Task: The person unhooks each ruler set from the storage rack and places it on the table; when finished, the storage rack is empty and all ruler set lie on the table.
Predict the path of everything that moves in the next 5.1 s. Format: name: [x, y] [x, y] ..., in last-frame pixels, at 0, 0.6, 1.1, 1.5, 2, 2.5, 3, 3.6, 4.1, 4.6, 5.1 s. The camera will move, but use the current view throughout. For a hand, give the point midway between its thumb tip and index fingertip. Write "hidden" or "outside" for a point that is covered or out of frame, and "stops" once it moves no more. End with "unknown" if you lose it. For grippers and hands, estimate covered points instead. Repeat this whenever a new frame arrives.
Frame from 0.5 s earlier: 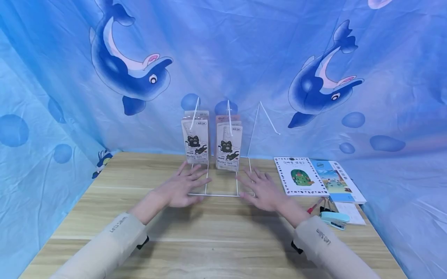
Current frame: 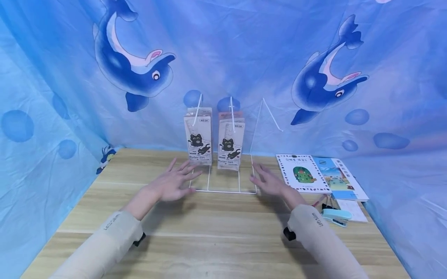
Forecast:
white cat-print ruler set: [199, 139] [199, 139] [199, 139] [198, 139] [199, 137] [199, 141] [198, 142] [195, 145] [194, 148] [195, 150] [193, 151]
left hand: [195, 181] [173, 171] [184, 140] [184, 140] [186, 143] [189, 152] [185, 158] [181, 161] [180, 163] [181, 167] [179, 169]
right hand: [248, 171] [250, 183] stops

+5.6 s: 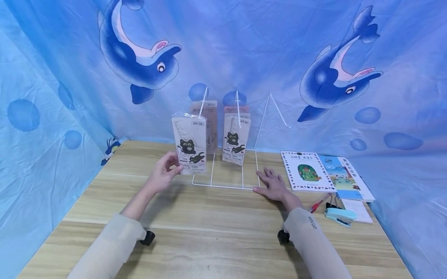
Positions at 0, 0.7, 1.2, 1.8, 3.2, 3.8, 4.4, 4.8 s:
white cat-print ruler set: [190, 145] [133, 151] [129, 163] [123, 161] stops
left hand: [177, 165] [120, 171] [112, 174] [102, 174] [105, 169] [177, 141] [193, 142] [191, 144]

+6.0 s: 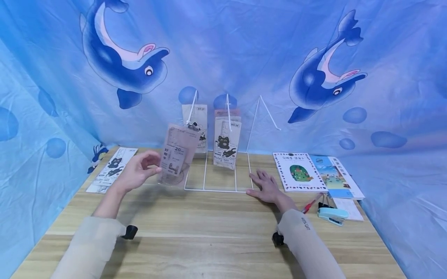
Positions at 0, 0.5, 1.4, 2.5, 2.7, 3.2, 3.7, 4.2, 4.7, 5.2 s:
pale pink ruler set: [178, 156] [171, 160] [144, 177] [144, 171] stops
white cat-print ruler set: [196, 128] [196, 128] [196, 128] [196, 128] [196, 128] [196, 128] [197, 127] [198, 133] [193, 146] [188, 153]
left hand: [156, 165] [149, 169] [123, 180] [130, 162] [150, 151] [180, 131] [184, 131] [183, 137] [177, 149] [172, 157]

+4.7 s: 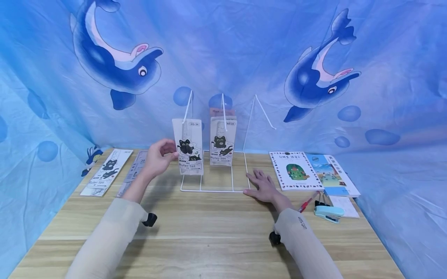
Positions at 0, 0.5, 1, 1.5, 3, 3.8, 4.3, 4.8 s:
white cat-print ruler set: [189, 146] [183, 154] [168, 164] [167, 170] [170, 171] stops
left hand: [173, 150] [168, 159] [151, 168] [151, 168] [206, 144] [210, 128] stops

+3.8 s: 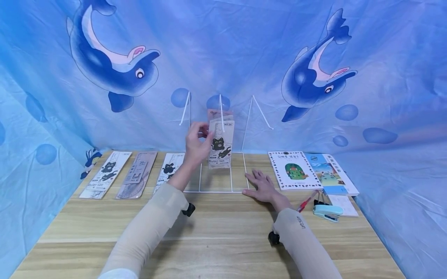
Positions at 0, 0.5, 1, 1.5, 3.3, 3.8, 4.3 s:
white cat-print ruler set: [221, 144] [220, 145] [224, 146] [221, 155] hidden [68, 242] [70, 240]

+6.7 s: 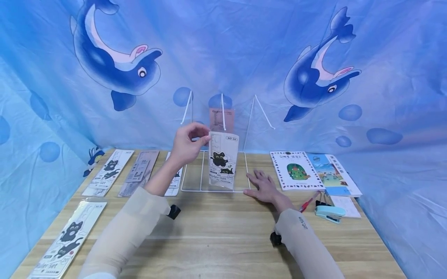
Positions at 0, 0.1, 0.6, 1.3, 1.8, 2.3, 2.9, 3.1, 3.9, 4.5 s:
white cat-print ruler set: [223, 160] [223, 162] [181, 190] [121, 232] [108, 239] [109, 235] stops
pink ruler set: [222, 122] [222, 122] [222, 122] [222, 122] [222, 122] [222, 122] [222, 122] [222, 122] [225, 146] [225, 158]
left hand: [206, 134] [205, 136] [167, 158] [114, 196] [103, 207] [145, 172] [203, 120] [205, 112] [208, 117] [207, 130]

